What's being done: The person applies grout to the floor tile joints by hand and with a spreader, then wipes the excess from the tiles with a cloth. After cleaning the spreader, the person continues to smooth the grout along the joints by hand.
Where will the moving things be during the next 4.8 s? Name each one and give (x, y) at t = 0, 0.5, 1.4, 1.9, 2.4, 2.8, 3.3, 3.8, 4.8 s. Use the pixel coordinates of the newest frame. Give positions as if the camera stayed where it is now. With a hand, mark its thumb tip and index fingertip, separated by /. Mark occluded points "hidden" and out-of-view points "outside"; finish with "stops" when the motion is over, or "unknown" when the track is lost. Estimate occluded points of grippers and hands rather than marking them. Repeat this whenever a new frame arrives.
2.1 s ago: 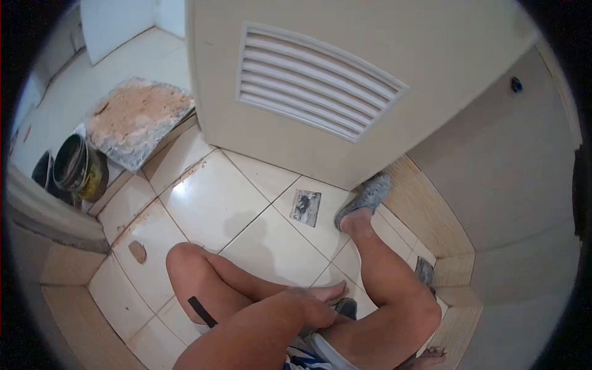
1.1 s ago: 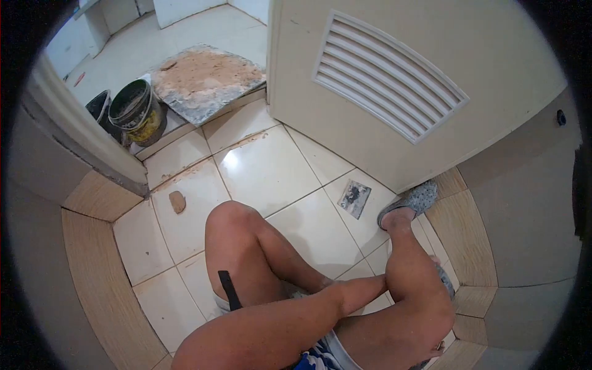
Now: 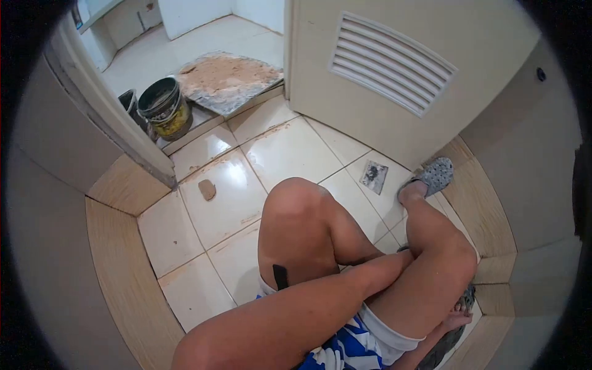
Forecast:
left hand: (417, 271)/(413, 270) (417, 267)/(411, 266) (298, 279)/(281, 260) (333, 253)/(324, 239) (307, 277)/(317, 261) (302, 250)/(305, 229) (296, 225)/(298, 207) (235, 159)/(227, 142) (261, 199)/(266, 188)
right hand: (474, 312)/(469, 305) (466, 327)/(463, 322) (504, 75)/(492, 71) (337, 97)/(340, 92) (242, 149)/(247, 146) (252, 139)/(257, 137) (253, 142)/(257, 138) (243, 148)/(247, 143) (228, 152)/(230, 140)

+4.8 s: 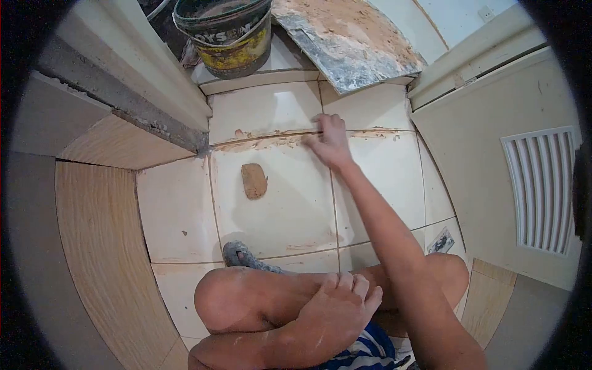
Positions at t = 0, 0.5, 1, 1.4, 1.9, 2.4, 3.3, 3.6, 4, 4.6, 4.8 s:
left hand: (360, 315)/(369, 291) (358, 331)/(367, 289) (358, 312)/(366, 288) (356, 312)/(361, 284) (341, 320)/(329, 304) (348, 318)/(333, 300) (351, 316)/(343, 291) (349, 318)/(346, 289) (352, 313)/(348, 285) stops
right hand: (308, 137)/(318, 119) (308, 138)/(321, 116) (305, 134)/(318, 111) (303, 134)/(317, 112) (243, 144)/(253, 119) (329, 133)/(346, 111) (328, 133)/(351, 109) (322, 141)/(343, 112) (325, 133)/(348, 109) (321, 132)/(338, 106) (341, 131)/(359, 108)

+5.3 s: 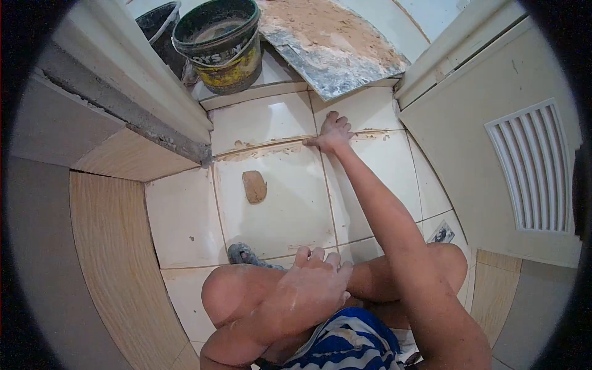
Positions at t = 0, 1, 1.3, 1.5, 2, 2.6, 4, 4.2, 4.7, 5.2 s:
left hand: (346, 296)/(342, 268) (344, 294)/(340, 266) (343, 291)/(339, 269) (344, 289)/(341, 265) (325, 252)/(315, 226) outside (348, 111)/(345, 129) (326, 84)/(333, 101) (321, 80)/(335, 99) (356, 304)/(346, 283)
right hand: (306, 144)/(332, 114) (330, 135)/(351, 109) (348, 123)/(367, 105) (375, 119)/(386, 118) (465, 164)/(453, 166) unknown

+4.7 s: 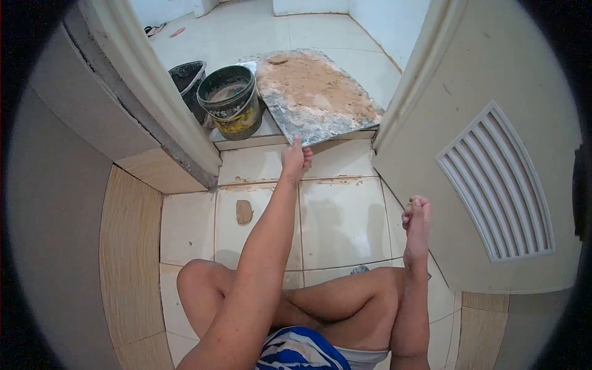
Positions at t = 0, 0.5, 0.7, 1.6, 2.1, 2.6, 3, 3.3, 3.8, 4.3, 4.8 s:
left hand: (295, 134)/(307, 149) (279, 292)/(282, 281) (264, 256)/(262, 240) (256, 253)/(256, 236) (272, 281)/(272, 264) (274, 284)/(273, 265) (302, 291)/(306, 272) (295, 288)/(298, 279) (296, 286)/(299, 273) stops
right hand: (415, 199)/(409, 200) (331, 112)/(340, 113) (327, 93)/(342, 94) (340, 85)/(357, 86) (324, 169)/(328, 157) (331, 230)/(337, 215) (316, 208)/(326, 199) (302, 186)/(313, 178) (305, 180)/(312, 166) (298, 183)/(320, 171) (298, 186)/(323, 173)

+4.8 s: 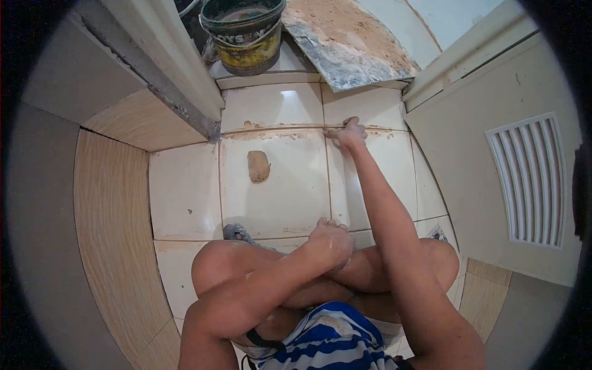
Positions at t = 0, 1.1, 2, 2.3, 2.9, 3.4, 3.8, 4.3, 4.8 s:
right hand: (323, 134)/(350, 121) (322, 134)/(358, 129) (331, 128)/(356, 116) (336, 128)/(358, 111) (345, 128)/(367, 105) (376, 130)/(400, 118) (386, 124)/(402, 135) (377, 129)/(402, 123) (389, 123)/(398, 133)

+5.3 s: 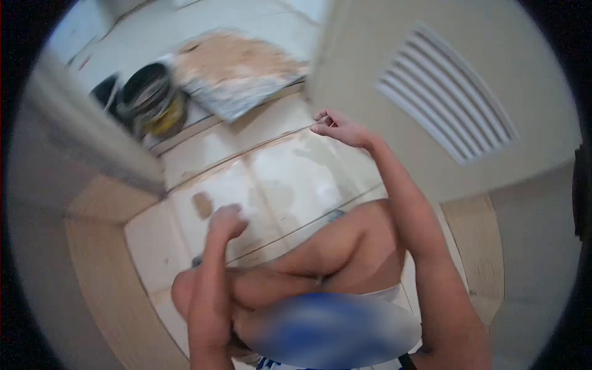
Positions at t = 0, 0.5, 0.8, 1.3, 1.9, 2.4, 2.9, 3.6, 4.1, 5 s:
small rectangular grout spreader: (392, 198) (392, 198) (390, 204) (390, 161) (244, 188) (249, 194) (259, 192) (251, 197) (253, 194) (244, 194)
left hand: (243, 222)/(237, 214) (256, 229)/(244, 214) (250, 236)/(236, 220) (279, 222)/(266, 202) (235, 194)/(237, 177) (230, 193)/(230, 173) (241, 193)/(241, 175) (237, 199)/(236, 184) (236, 198)/(236, 180) (229, 198)/(229, 187)
right hand: (313, 134)/(321, 128) (403, 198)/(410, 194) (391, 189)/(398, 183) (402, 135)/(409, 129) (255, 185)/(263, 119) (271, 200)/(251, 148) (286, 146)/(269, 121) (261, 164)/(272, 119) (281, 148)/(271, 121) (257, 177)/(264, 128)

